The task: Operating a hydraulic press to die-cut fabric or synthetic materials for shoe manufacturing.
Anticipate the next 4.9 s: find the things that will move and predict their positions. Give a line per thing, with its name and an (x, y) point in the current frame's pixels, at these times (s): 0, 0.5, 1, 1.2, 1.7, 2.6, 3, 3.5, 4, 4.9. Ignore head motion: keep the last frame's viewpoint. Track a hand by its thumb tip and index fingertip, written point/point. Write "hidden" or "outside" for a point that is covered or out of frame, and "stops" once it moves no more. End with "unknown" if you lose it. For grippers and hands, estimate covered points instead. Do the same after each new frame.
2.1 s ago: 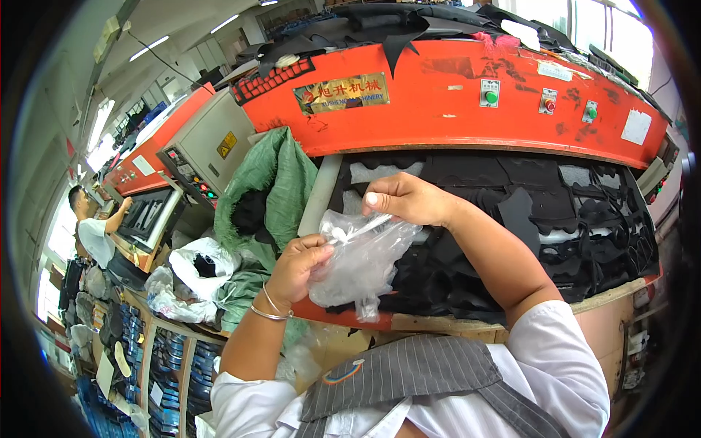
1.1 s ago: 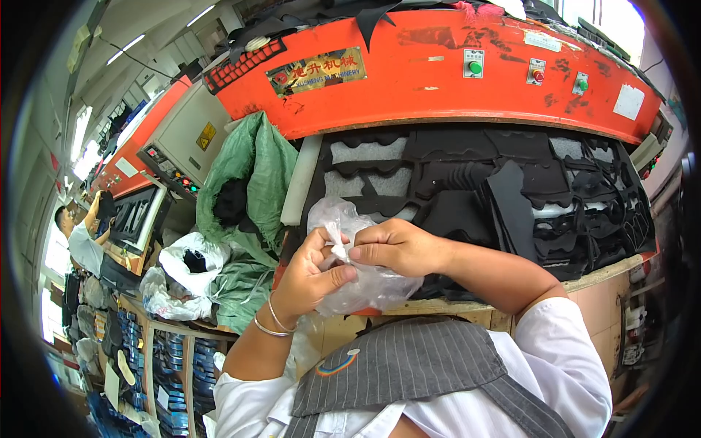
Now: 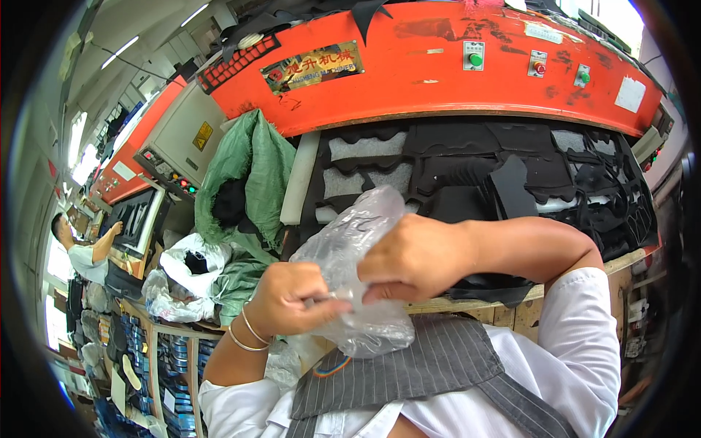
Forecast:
clear plastic bag: (353, 268) (365, 249) (347, 251) (348, 254) (355, 249) (364, 248) (386, 247) (382, 253) (402, 266) (393, 260)
left hand: (346, 308)/(315, 305) (352, 332)/(323, 333) (342, 296)/(355, 281) (348, 294)/(357, 280) (366, 301)/(355, 284) (365, 261)/(360, 260) (385, 310)/(377, 308) (383, 315)/(385, 307) (389, 374)/(355, 371) (362, 369)/(355, 372)
right hand: (373, 295)/(382, 277) (422, 312)/(431, 300) (390, 297)/(374, 259) (383, 297)/(379, 278) (389, 293)/(396, 290) (393, 272)/(396, 265) (406, 306)/(415, 307) (397, 298)/(391, 304) (402, 373)/(433, 368) (416, 360)/(445, 346)

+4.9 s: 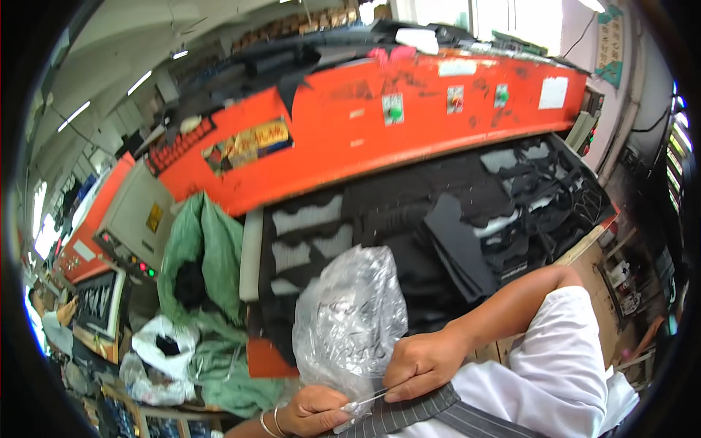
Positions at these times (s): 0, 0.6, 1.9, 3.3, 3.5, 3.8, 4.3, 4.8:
clear plastic bag: (348, 320) (307, 294) (341, 278) (259, 260) (271, 255) (293, 260) (309, 258) (312, 264)
orange-handled scissors: hidden hidden (423, 257) (367, 280) (356, 284) (358, 273) (364, 279) (384, 265)
left hand: (346, 418)/(341, 422) (267, 305)/(283, 304) (357, 277)/(350, 274) (277, 261)/(282, 263) (295, 267)/(300, 268) (313, 276)/(316, 278) (333, 282)/(332, 287) (344, 297)/(342, 298)
right hand: (392, 400)/(417, 383) (406, 91)/(410, 90) (447, 258)/(427, 278) (382, 285)/(370, 304) (368, 282)/(358, 313) (369, 273)/(366, 303) (375, 285)/(362, 299) (385, 274)/(398, 292)

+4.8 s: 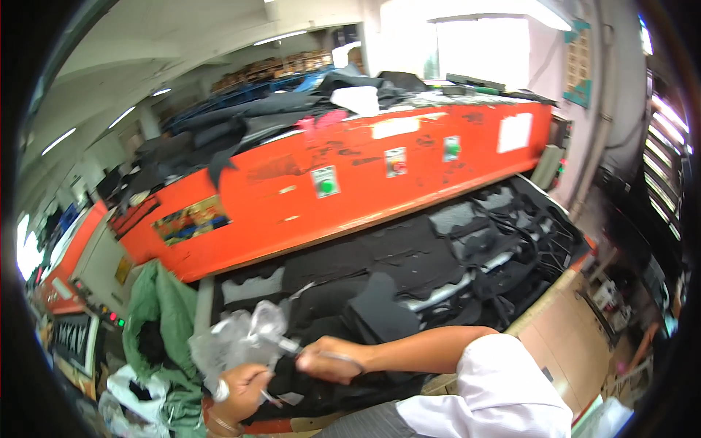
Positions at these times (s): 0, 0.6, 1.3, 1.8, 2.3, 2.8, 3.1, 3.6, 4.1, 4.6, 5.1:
clear plastic bag: (239, 345) (231, 335) (225, 345) (180, 418) outside outside outside outside outside hidden outside
orange-handled scissors: (301, 351) (432, 64) hidden hidden hidden hidden hidden hidden hidden hidden hidden
stack of black fabric pieces: (381, 309) (381, 309) (381, 309) (381, 309) (381, 309) (401, 322) (388, 297) (344, 332) (330, 362) outside outside
left hand: (268, 375)/(268, 375) (190, 349)/(186, 346) (202, 355)/(196, 355) unknown
right hand: (300, 361)/(319, 374) (431, 76)/(439, 72) (280, 368)/(256, 366) (220, 361)/(201, 353) outside (371, 357)/(352, 309) (394, 306)/(392, 262) (388, 314)/(369, 289) (364, 373)/(339, 366) outside outside

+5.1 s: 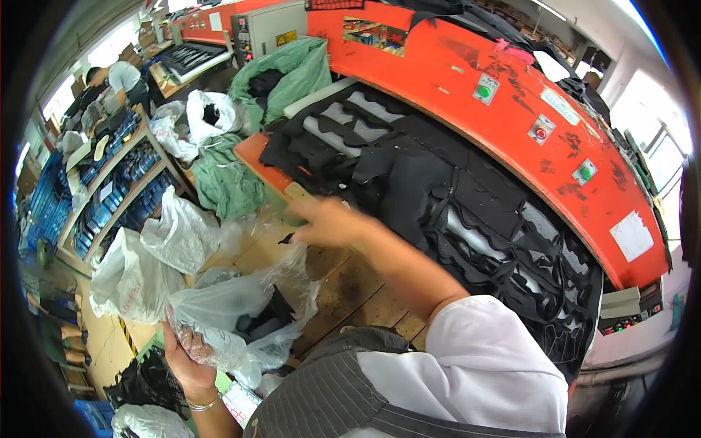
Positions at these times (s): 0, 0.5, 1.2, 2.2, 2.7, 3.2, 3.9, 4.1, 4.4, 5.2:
clear plastic bag: (241, 318) (237, 320) (204, 423) hidden hidden hidden hidden hidden hidden hidden
stack of black fabric pieces: (400, 184) (397, 186) (169, 349) hidden hidden hidden hidden hidden hidden hidden
stack of black fabric pieces: hidden hidden hidden (413, 167) (413, 167) (410, 174) (418, 184) (376, 176) (400, 147) (438, 168)
stack of black fabric pieces: hidden hidden hidden (491, 182) (491, 182) (487, 188) (493, 194) (487, 188) (493, 190) (563, 165)
left hand: (162, 323)/(169, 306) (164, 343)/(169, 322) (128, 417)/(149, 416) (143, 403)/(139, 404) (286, 166)/(282, 156) (422, 177)/(434, 167) (418, 184)/(424, 170) (367, 169)/(379, 148) (400, 136)/(411, 120) (433, 162)/(439, 140)
right hand: (298, 244)/(292, 210) (418, 178)/(413, 151) (166, 388)/(150, 373) (309, 247)/(308, 229) (514, 195)/(519, 205) (510, 193)/(514, 202) (513, 198)/(518, 206) (513, 195)/(517, 203) (513, 194)/(515, 201) (575, 207)/(573, 205)

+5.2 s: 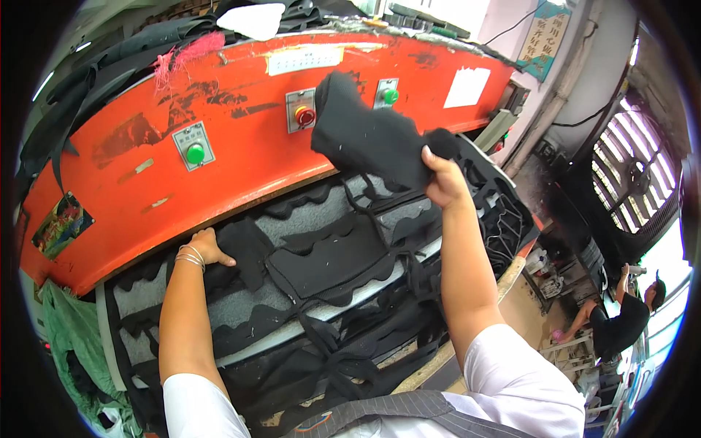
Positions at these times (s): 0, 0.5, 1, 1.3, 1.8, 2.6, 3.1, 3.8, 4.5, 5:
stack of black fabric pieces: (239, 254) (239, 250) (205, 297) (256, 340) (250, 348) (261, 342) (308, 437) outside hidden outside
stack of black fabric pieces: (372, 137) (310, 238) (308, 232) (295, 243) (299, 242) (224, 311) (220, 301) outside hidden outside
left hand: (231, 267)/(208, 234) (231, 266)/(210, 236) (212, 327)/(183, 310) (269, 369)/(230, 354) (293, 363)/(281, 346) (300, 330)/(299, 330) outside outside unknown
right hand: (417, 151)/(406, 144) (339, 233)/(350, 224) (335, 232)/(355, 226) (326, 240)/(348, 224) (330, 236)/(352, 213) (233, 281)/(208, 277) (227, 262)/(206, 257) outside unknown

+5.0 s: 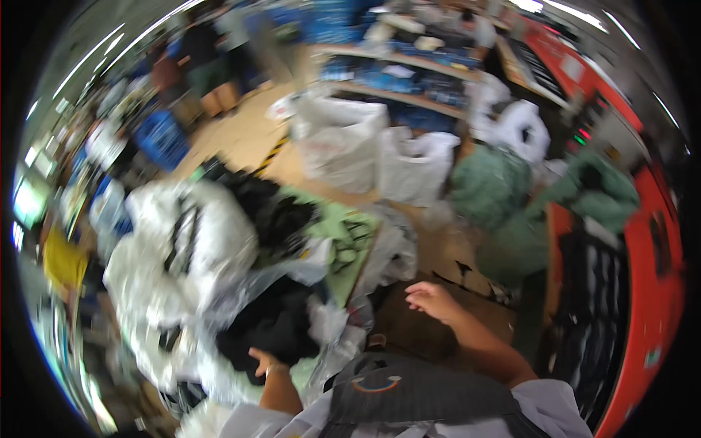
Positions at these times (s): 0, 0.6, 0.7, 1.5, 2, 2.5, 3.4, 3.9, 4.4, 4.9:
black fabric sheet with cutouts: (589, 318) (589, 318) (589, 318) (589, 318) (589, 318) (589, 318) (515, 436) (497, 436) (500, 437) (508, 435)
left hand: (248, 340)/(255, 364) (503, 314)/(489, 288) (503, 325)/(493, 296) (537, 303)/(529, 278) (619, 323)/(619, 298) unknown
right hand: (403, 299)/(400, 293) (491, 390)/(493, 379) (513, 426)/(517, 414) unknown

